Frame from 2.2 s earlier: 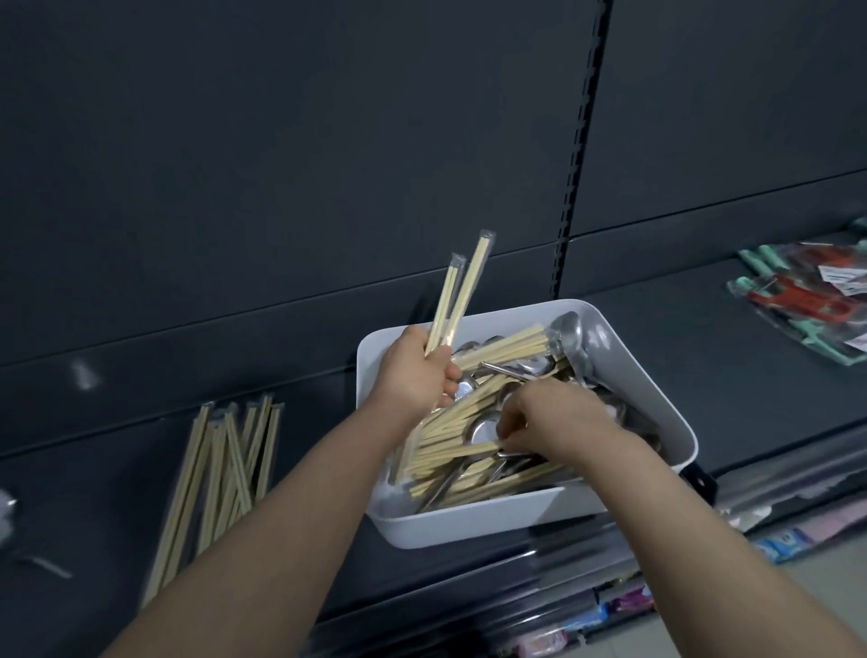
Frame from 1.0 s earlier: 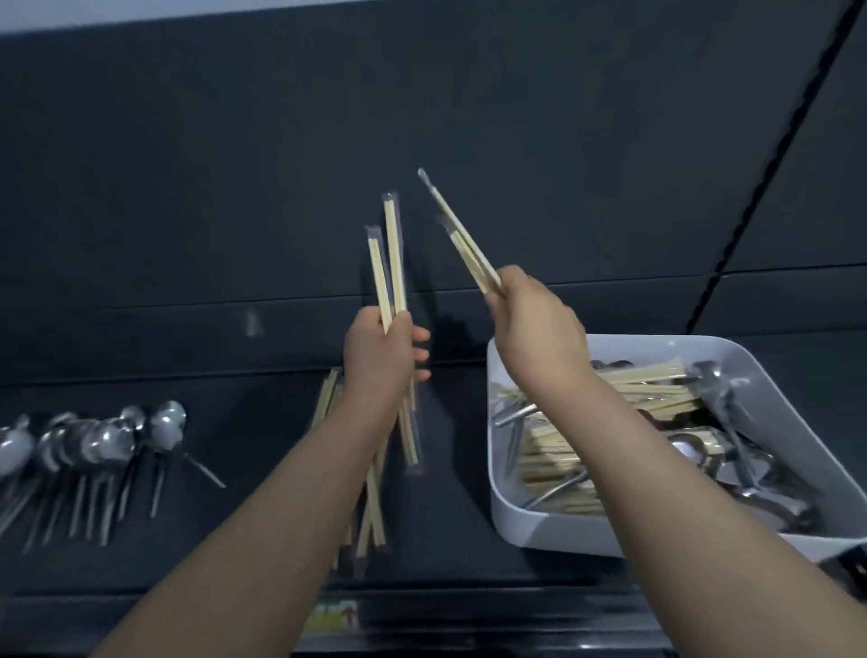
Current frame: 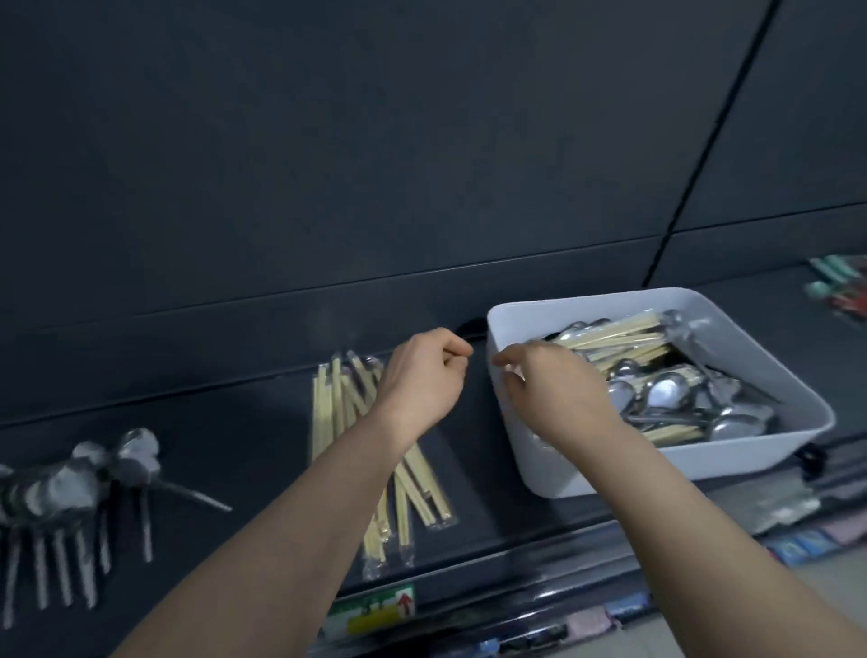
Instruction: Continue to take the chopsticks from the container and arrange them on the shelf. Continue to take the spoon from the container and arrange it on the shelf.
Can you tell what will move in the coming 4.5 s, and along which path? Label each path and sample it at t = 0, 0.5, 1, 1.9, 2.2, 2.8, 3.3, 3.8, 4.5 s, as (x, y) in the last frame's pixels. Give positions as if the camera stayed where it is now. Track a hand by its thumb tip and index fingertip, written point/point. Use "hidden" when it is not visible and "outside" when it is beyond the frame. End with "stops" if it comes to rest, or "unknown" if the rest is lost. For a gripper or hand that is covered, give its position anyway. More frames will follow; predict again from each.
wrapped wooden chopsticks: hidden (606, 335) (597, 297) (578, 300) (595, 283) (373, 446) hidden hidden hidden
wrapped wooden chopsticks: hidden (639, 343) (651, 333) (644, 340) (686, 320) (446, 377) hidden hidden hidden
left hand: (459, 351)/(472, 347) (577, 346)/(585, 340) (583, 302)/(583, 305) (577, 307)/(575, 307) (594, 294)/(595, 297) (392, 417)/(365, 406) (381, 399)/(382, 394) (578, 358)/(582, 362) (584, 363)/(592, 373)
right hand: (508, 362)/(490, 352) (696, 366)/(670, 366) (694, 343)/(666, 339) (695, 331)/(673, 317) (707, 336)/(695, 337) (470, 399)/(451, 379) (442, 421)/(436, 413) (669, 370)/(645, 365) (680, 373)/(674, 369)

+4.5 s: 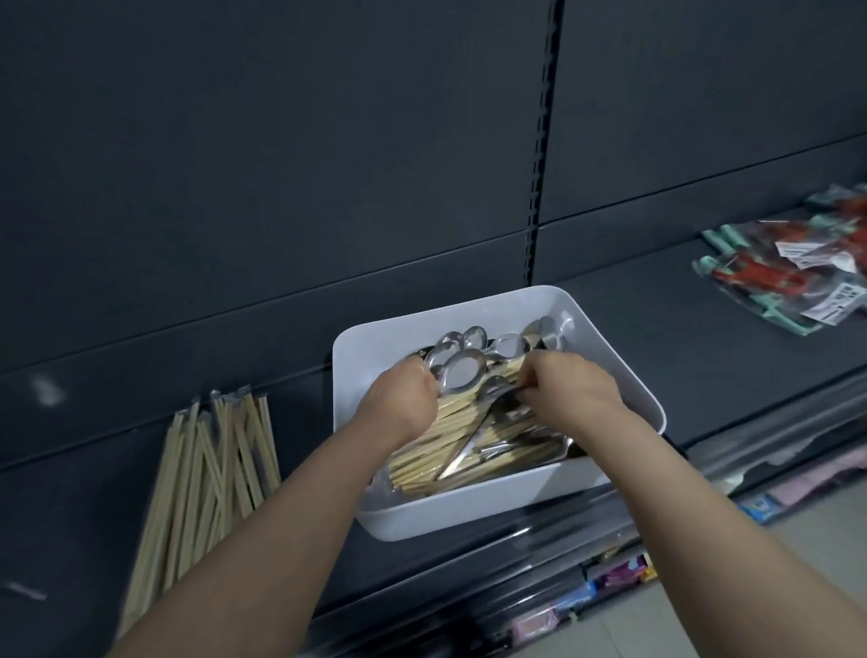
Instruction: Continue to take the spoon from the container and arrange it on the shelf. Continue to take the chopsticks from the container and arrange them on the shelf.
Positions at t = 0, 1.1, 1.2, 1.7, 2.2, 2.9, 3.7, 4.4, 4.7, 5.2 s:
metal spoons: (440, 380) (459, 396) (460, 389) (409, 371) (401, 360) outside outside hidden hidden hidden
metal spoon: hidden hidden hidden (500, 398) (492, 347) (7, 505) hidden hidden hidden hidden
wrapped wooden chopsticks: hidden hidden hidden hidden (447, 387) (447, 387) (447, 387) (447, 387) (474, 388) (411, 317)
left hand: (424, 385)/(429, 396) (463, 404)/(492, 389) (450, 397)/(472, 385) (396, 365)/(407, 349) (385, 367)/(393, 375) outside outside (417, 382)/(428, 376) (451, 398)/(447, 401) (406, 325)/(415, 320)
right hand: (526, 383)/(523, 378) (517, 361)/(512, 359) (521, 356)/(513, 357) (503, 398)/(524, 369) (506, 378)/(503, 336) (75, 526)/(75, 524) (21, 534)/(36, 533) (519, 373)/(498, 366) (546, 379)/(517, 373) (550, 360)/(517, 353)

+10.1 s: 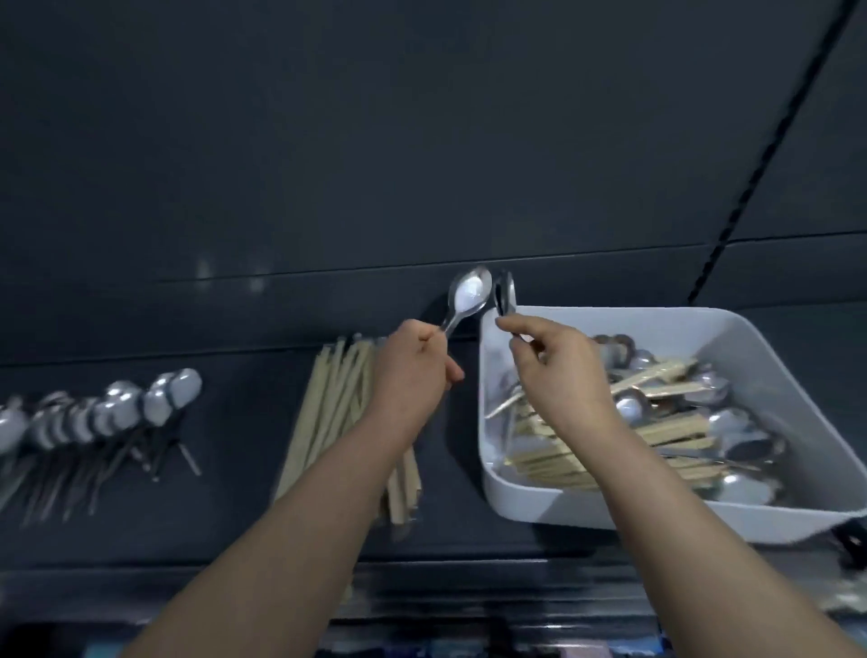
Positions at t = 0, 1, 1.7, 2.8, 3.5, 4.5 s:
metal spoon: (451, 323) (129, 430) (63, 436) hidden hidden hidden
metal spoon: (513, 326) (160, 420) (93, 425) hidden hidden hidden
wrapped wooden chopsticks: hidden hidden hidden hidden (633, 424) (579, 348)
left hand: (433, 336)/(450, 346) (112, 448)/(119, 422) (34, 457)/(67, 416) (536, 363)/(557, 362) (669, 416)/(633, 417) (577, 347)/(579, 356)
right hand: (521, 337)/(498, 316) (162, 424)/(151, 420) (79, 442)/(84, 414) (613, 399)/(595, 382) (745, 417)/(708, 396) (633, 446)/(609, 437)

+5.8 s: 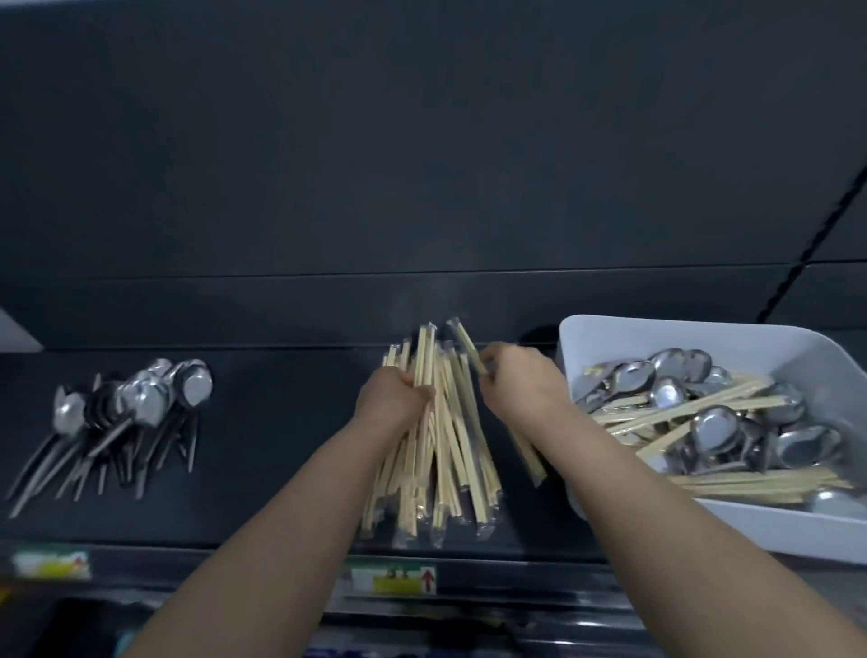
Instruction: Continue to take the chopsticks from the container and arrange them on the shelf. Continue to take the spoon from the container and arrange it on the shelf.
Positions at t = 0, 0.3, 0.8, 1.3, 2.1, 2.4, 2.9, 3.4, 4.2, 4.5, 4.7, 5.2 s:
wrapped wooden chopsticks: (417, 421) (404, 433) hidden hidden hidden hidden hidden hidden hidden hidden hidden hidden
wrapped wooden chopsticks: (496, 400) (468, 435) hidden hidden hidden hidden hidden hidden hidden hidden hidden hidden
metal spoon: hidden hidden hidden hidden (702, 439) (663, 361) (623, 374) (589, 348) (201, 436) (159, 431) (161, 426) hidden
metal spoons: hidden hidden hidden hidden hidden (699, 378) (663, 380) (655, 344) (283, 442) (235, 439) (223, 432) (195, 426)
left hand: (430, 385)/(424, 400) (416, 397)/(408, 391) (589, 368)/(607, 368) (703, 433)/(682, 432) (703, 424)/(693, 412) (661, 331)/(657, 331) (619, 349)/(609, 333) (581, 321)/(590, 320) (192, 424)/(198, 416) (154, 406)/(149, 408) (154, 410)/(144, 400) (243, 379)/(249, 371)
right hand: (493, 373)/(484, 365) (470, 401)/(459, 405) (698, 396)/(673, 386) (849, 455)/(801, 429) (816, 435)/(788, 419) (785, 427)/(763, 416) (692, 393)/(674, 373) (712, 287)/(695, 267) (284, 383)/(275, 378) (239, 382)/(231, 376) (221, 388)/(220, 372) (316, 373)/(310, 367)

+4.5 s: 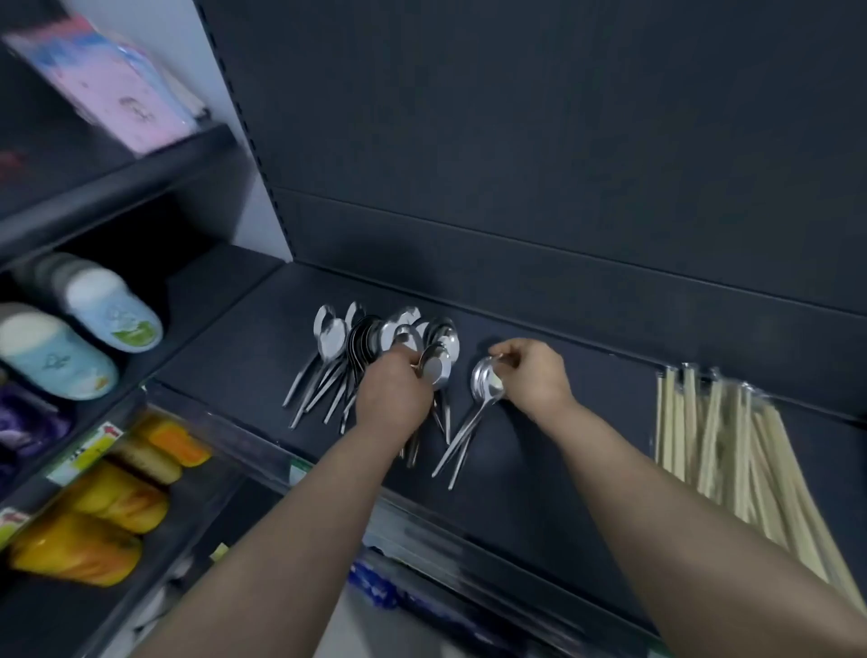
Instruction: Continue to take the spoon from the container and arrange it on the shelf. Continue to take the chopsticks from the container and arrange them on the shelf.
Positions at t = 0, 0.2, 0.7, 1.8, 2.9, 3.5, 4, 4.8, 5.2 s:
metal spoons: (473, 414) (456, 400) (428, 383) (428, 383) (428, 383) (428, 383) (428, 383) hidden hidden
wrapped wooden chopsticks: hidden hidden hidden outside outside (721, 475) hidden hidden hidden
wrapped wooden chopsticks: hidden hidden hidden hidden outside (828, 481) hidden hidden hidden
left hand: (430, 364)/(418, 361) (422, 366)/(410, 350) (526, 364)/(526, 355) outside outside (766, 453)/(722, 427) outside outside outside
right hand: (505, 361)/(491, 350) (481, 360)/(475, 339) (625, 389)/(607, 376) outside outside (839, 469)/(809, 464) outside outside outside

